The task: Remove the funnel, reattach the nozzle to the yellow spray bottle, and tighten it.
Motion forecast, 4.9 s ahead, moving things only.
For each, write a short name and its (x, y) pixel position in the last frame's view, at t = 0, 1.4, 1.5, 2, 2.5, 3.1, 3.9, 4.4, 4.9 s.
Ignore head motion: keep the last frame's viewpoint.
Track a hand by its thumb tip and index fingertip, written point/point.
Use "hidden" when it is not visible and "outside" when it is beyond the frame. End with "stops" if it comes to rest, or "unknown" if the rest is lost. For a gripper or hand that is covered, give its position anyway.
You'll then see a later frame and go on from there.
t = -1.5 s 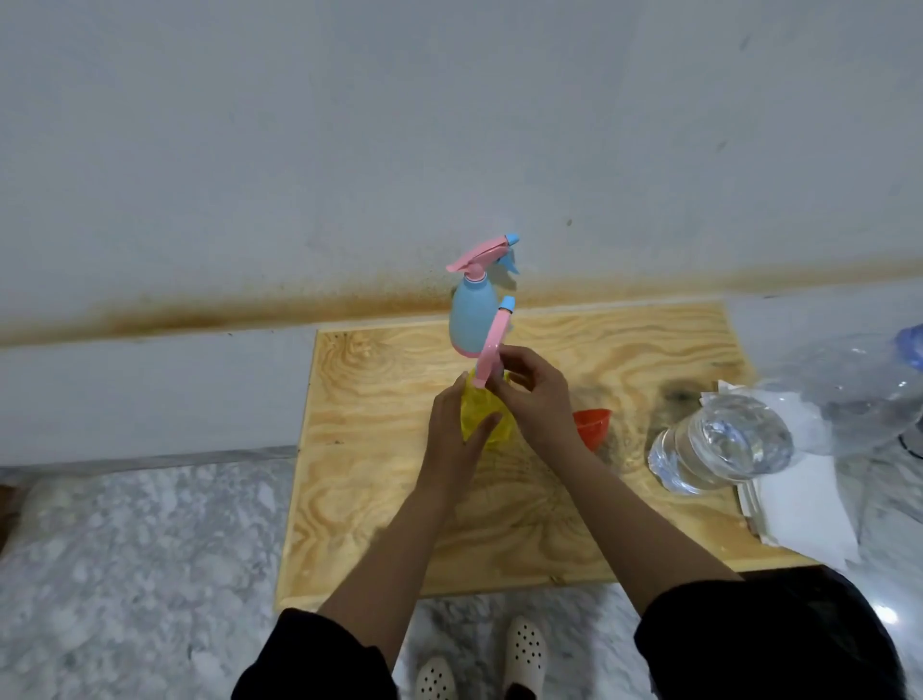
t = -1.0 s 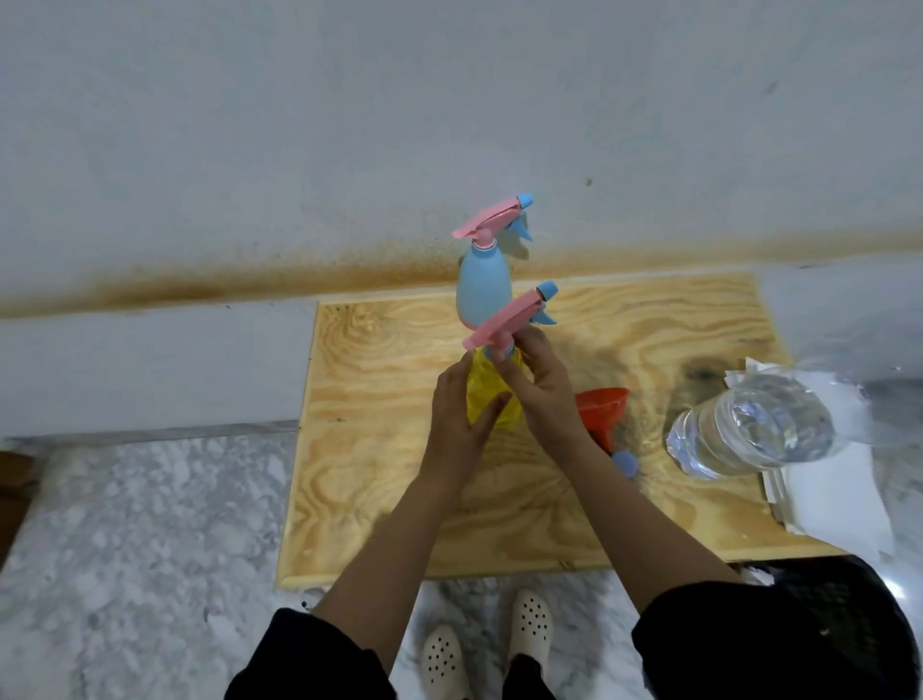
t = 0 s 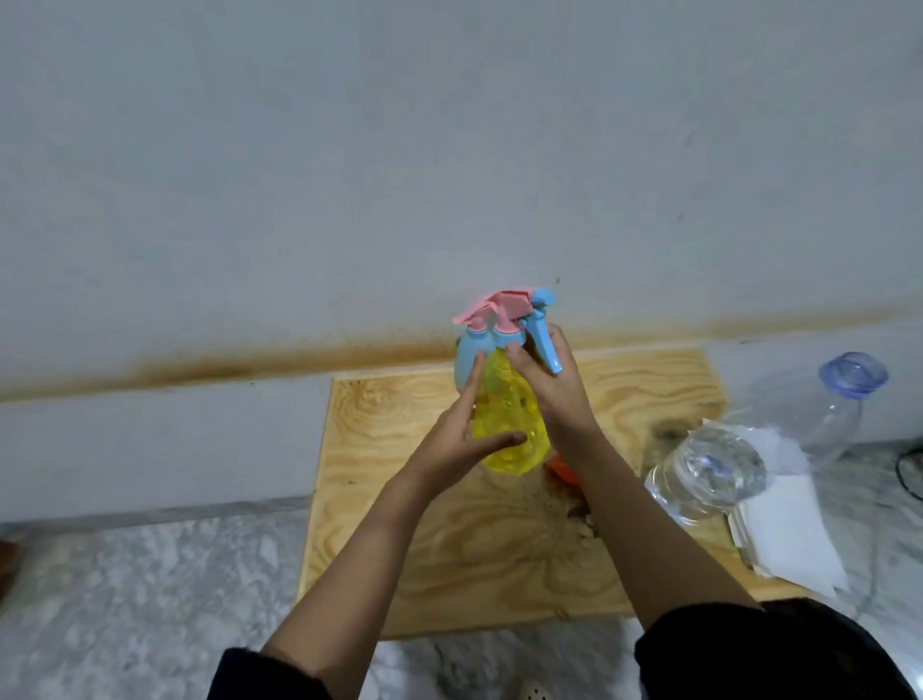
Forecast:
yellow spray bottle: (508, 414) (496, 411) (497, 413) (499, 423) (489, 433) (442, 521) (460, 610) (466, 605) (465, 598)
pink and blue spray nozzle: (513, 307) (517, 276) (513, 273) (505, 290) (483, 313) (432, 414) (426, 514) (430, 512) (428, 506)
left hand: (528, 432)/(483, 349) (512, 424)/(471, 336) (509, 425)/(468, 338) (521, 434)/(464, 358) (516, 450)/(448, 381) (473, 548)/(404, 479) (509, 623)/(427, 594) (513, 619)/(440, 592) (510, 611)/(436, 588)
right hand: (501, 340)/(511, 321) (497, 312)/(492, 304) (500, 316)/(483, 304) (488, 327)/(480, 313) (461, 347)/(466, 339) (423, 451)/(424, 446) (403, 523)/(422, 535) (411, 527)/(430, 531) (404, 522)/(417, 521)

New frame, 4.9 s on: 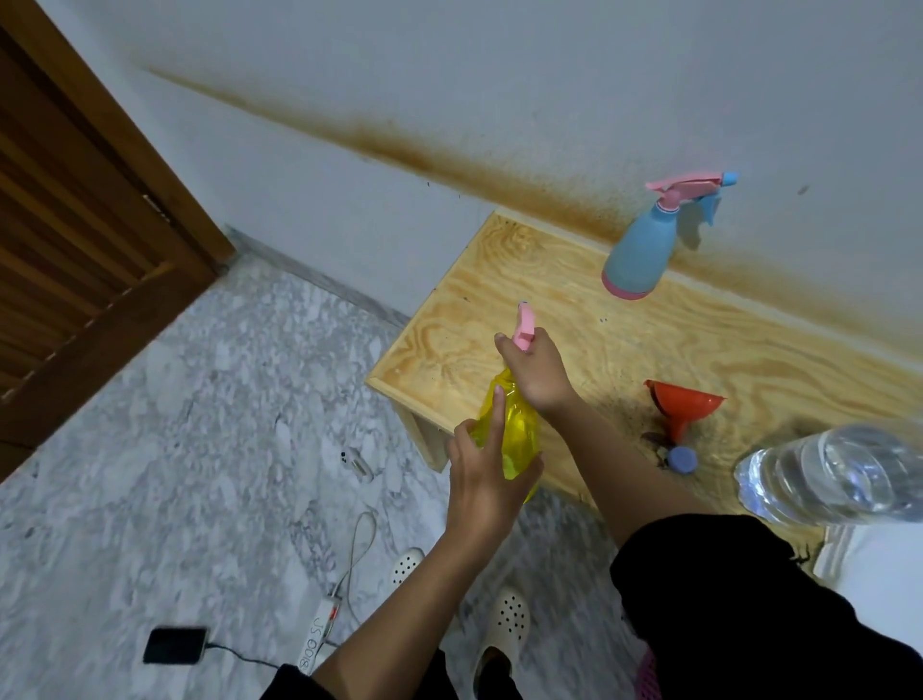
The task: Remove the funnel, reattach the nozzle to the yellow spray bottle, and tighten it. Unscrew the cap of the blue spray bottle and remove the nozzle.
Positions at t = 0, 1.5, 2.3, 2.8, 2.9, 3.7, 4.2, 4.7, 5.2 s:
yellow spray bottle: (511, 426) (762, 290) (755, 296) (762, 294) stops
pink and blue spray nozzle: (525, 325) (870, 214) (849, 224) stops
blue spray bottle: (640, 254) (640, 254) (640, 254) (640, 254) (640, 254) (639, 250) (640, 253) (659, 282) (647, 316)
pink and blue spray nozzle with tube: (688, 189) (688, 189) (688, 189) (688, 189) (688, 189) (682, 191) (695, 186) (732, 171) (727, 190)
left hand: (544, 452)/(497, 385) (755, 313)/(756, 262) (747, 310)/(751, 265) (692, 306)/(683, 283) (666, 300)/(654, 288) (639, 268)/(629, 223) (665, 259)/(647, 223) (693, 295)/(684, 242) (696, 330)/(664, 270)
right hand: (497, 332)/(506, 344) (800, 244)/(821, 241) (775, 264)/(814, 254) (743, 303)/(764, 297) (723, 321)/(763, 305) (647, 215)/(658, 216) (657, 211)/(668, 204) (682, 216)/(678, 213) (677, 235)/(697, 237)

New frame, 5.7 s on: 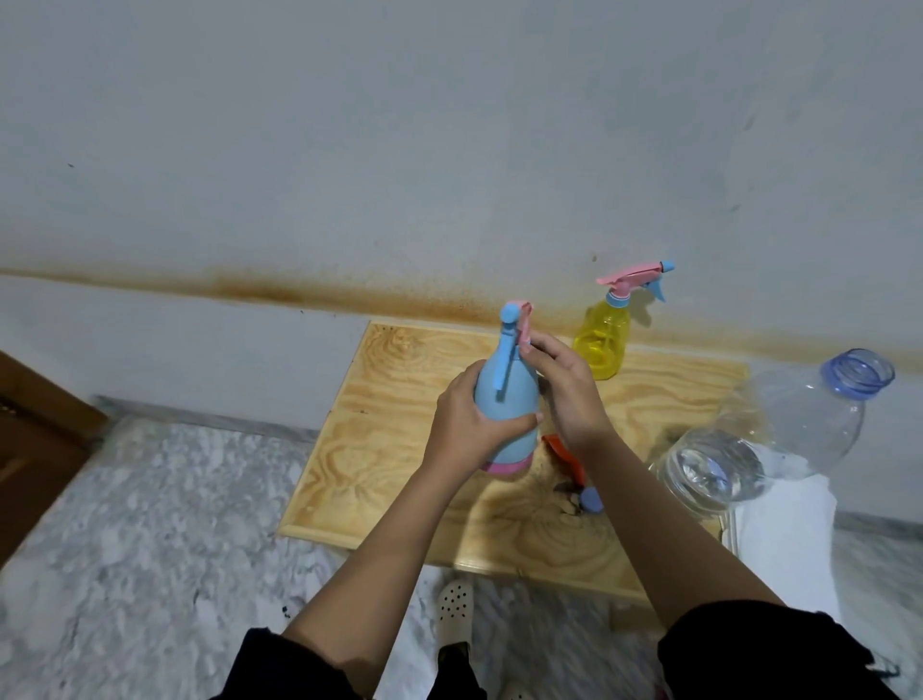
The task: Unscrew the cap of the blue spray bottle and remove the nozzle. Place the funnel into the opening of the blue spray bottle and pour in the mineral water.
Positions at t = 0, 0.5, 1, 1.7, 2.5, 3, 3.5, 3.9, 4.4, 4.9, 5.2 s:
blue spray bottle: (506, 406) (501, 399) (504, 388) (481, 420) (445, 427) (444, 429) (444, 430) (444, 431) (444, 428) (432, 441) (432, 438)
pink and blue spray nozzle with tube: (515, 322) (520, 306) (541, 291) (563, 254) (503, 399) (490, 409) (491, 418) stops
red plastic funnel: (561, 453) (561, 453) (561, 453) (561, 453) (561, 453) (561, 453) (570, 439) (555, 418) (449, 356) (433, 386) (434, 384)
left hand: (545, 415)/(503, 368) (533, 406)/(499, 359) (539, 390)/(487, 337) (506, 423)/(462, 357) (457, 440)/(436, 384) (459, 443)/(435, 389) (456, 444)/(434, 391) (457, 443)/(432, 390) (459, 439)/(433, 390) (452, 443)/(434, 410) (449, 447)/(438, 414)
right hand: (517, 349)/(507, 337) (505, 347)/(512, 327) (521, 328)/(507, 316) (529, 270)/(528, 268) (484, 419)/(505, 410) (485, 423)/(511, 410) (533, 431)/(600, 428) (521, 415)/(586, 400) (418, 385)/(472, 330) (408, 417)/(453, 356) (412, 417)/(464, 351)

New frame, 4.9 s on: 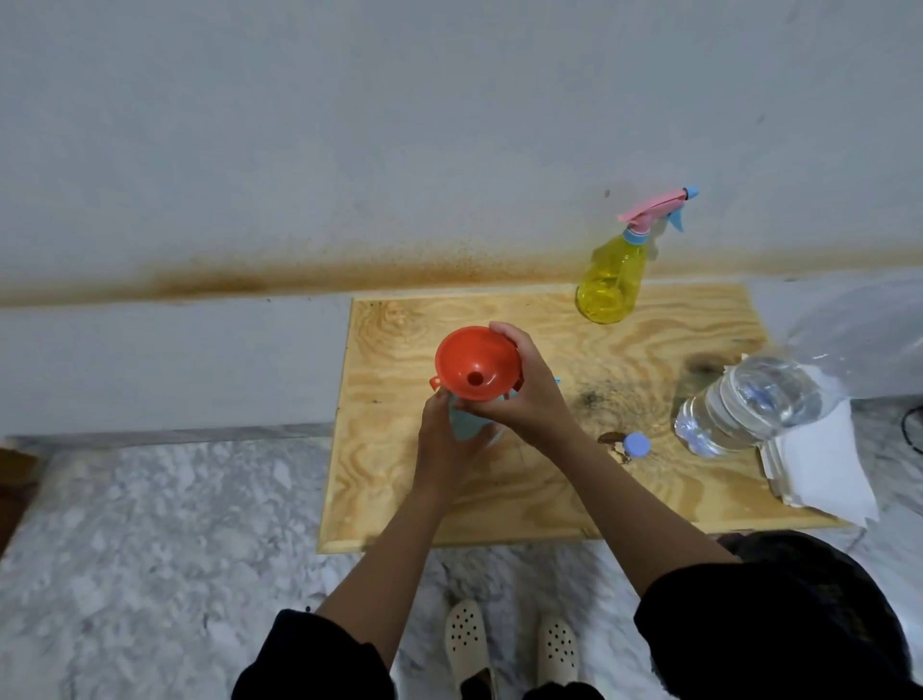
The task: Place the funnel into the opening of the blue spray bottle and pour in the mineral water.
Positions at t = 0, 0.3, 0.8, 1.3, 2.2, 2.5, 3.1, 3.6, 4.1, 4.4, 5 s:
clear plastic water bottle: (800, 375) (800, 375) (800, 375) (800, 375) (841, 358) (799, 328) (696, 405) (680, 416) (687, 404) (685, 402) (692, 399)
left hand: (499, 420)/(471, 388) (497, 425)/(478, 392) (477, 432)/(421, 383) (648, 467)/(586, 397) (911, 391)/(874, 267) (894, 330)/(837, 207) (681, 372)/(575, 335) (626, 394)/(546, 371) (625, 387)/(544, 369) (619, 385)/(544, 371) (616, 379)/(550, 369)
right hand: (457, 404)/(489, 326) (462, 403)/(500, 319) (551, 435)/(568, 370) (745, 515)/(778, 447) (724, 403)/(809, 376) (722, 393)/(804, 343) (716, 468)/(728, 363) (707, 468)/(698, 365) (722, 457)/(702, 353) (721, 456)/(699, 352) (728, 451)/(710, 343)

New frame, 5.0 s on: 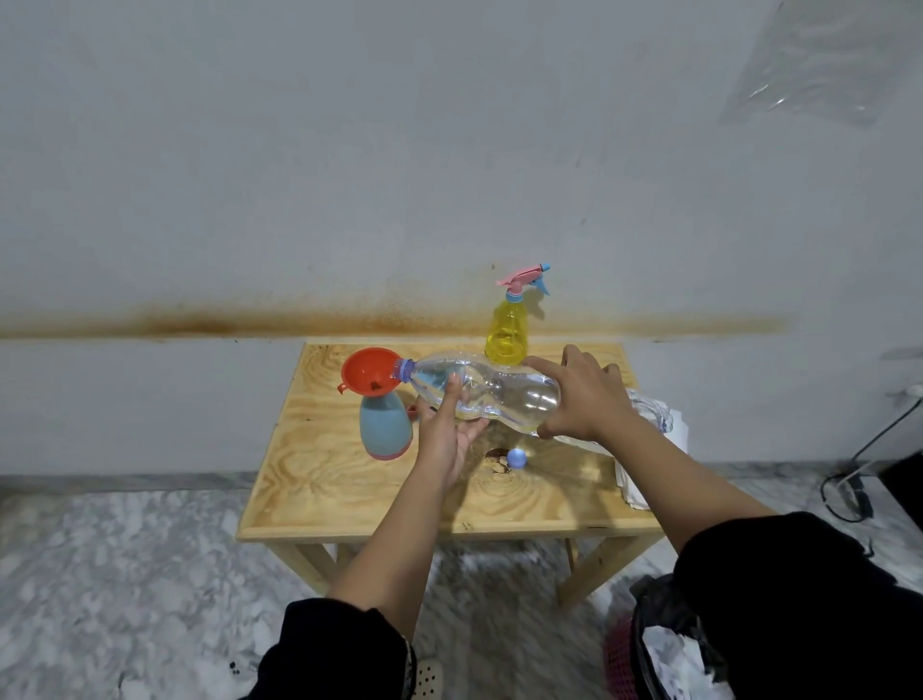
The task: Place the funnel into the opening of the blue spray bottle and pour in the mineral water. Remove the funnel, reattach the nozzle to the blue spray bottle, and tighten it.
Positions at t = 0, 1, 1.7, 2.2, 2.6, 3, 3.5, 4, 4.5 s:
clear plastic water bottle: (519, 397) (524, 384) (592, 351) (603, 355) (599, 356) (592, 365) stops
left hand: (462, 379)/(430, 381) (504, 341)/(448, 322) (615, 347)/(579, 284) (622, 354)/(595, 289) (611, 360)/(586, 289) (564, 370)/(542, 323) (401, 440)/(377, 421) (386, 415)/(371, 394) (391, 416)/(370, 397)
right hand: (535, 429)/(525, 355) (530, 424)/(546, 352) (554, 398)/(602, 361) (553, 399)/(607, 367) (574, 403)/(610, 366) (593, 417)/(607, 387) (451, 397)/(471, 372) (345, 394)/(373, 336) (354, 385)/(373, 329)

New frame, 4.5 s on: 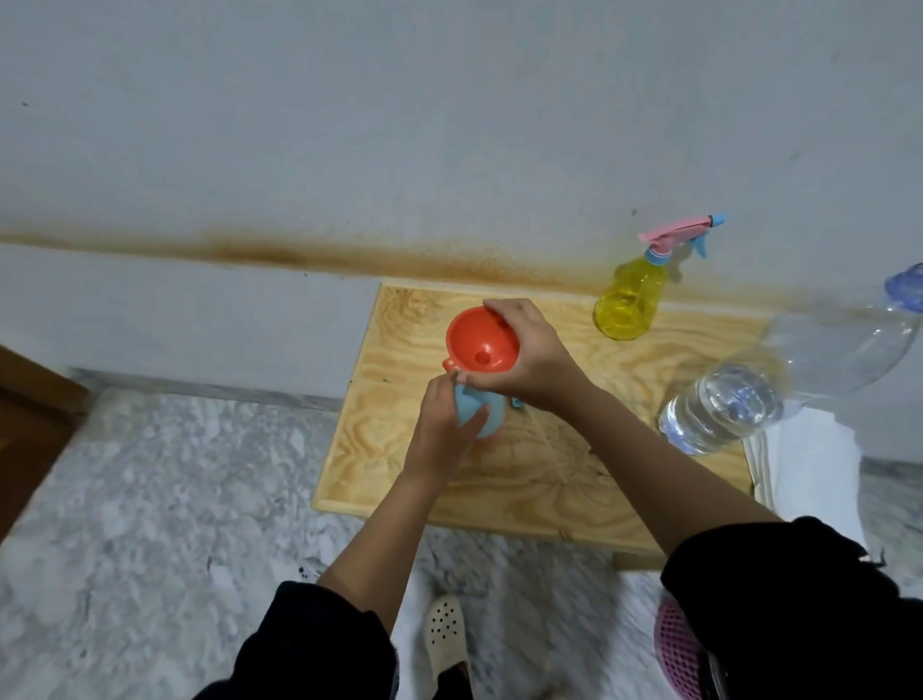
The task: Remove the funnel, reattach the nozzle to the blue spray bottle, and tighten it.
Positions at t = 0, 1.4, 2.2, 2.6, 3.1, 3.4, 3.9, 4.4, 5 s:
blue spray bottle: (480, 408) (479, 397) (478, 400) (478, 398) (475, 407) (479, 404) (489, 372) (498, 334) (504, 318)
pink and blue spray nozzle with tube: (518, 403) (519, 375) (528, 259) (496, 259) (469, 339) (480, 342) (514, 286) (526, 220) (548, 192)
red plastic funnel: (482, 341) (612, 390) stops
left hand: (490, 404)/(464, 375) (488, 408)/(456, 365) (486, 411)/(456, 369) (487, 409)/(456, 364) (500, 425)/(456, 378) (498, 413)/(463, 371) (515, 387)/(469, 328) (520, 351)/(474, 272) (525, 333)/(478, 251)
right hand: (458, 376)/(482, 298) (514, 381)/(530, 371) (513, 292)/(520, 277) (483, 303)/(489, 276) (470, 369)/(472, 348) (476, 373)/(479, 348) (484, 326)/(505, 306) (521, 258)/(501, 249) (510, 246)/(528, 222)

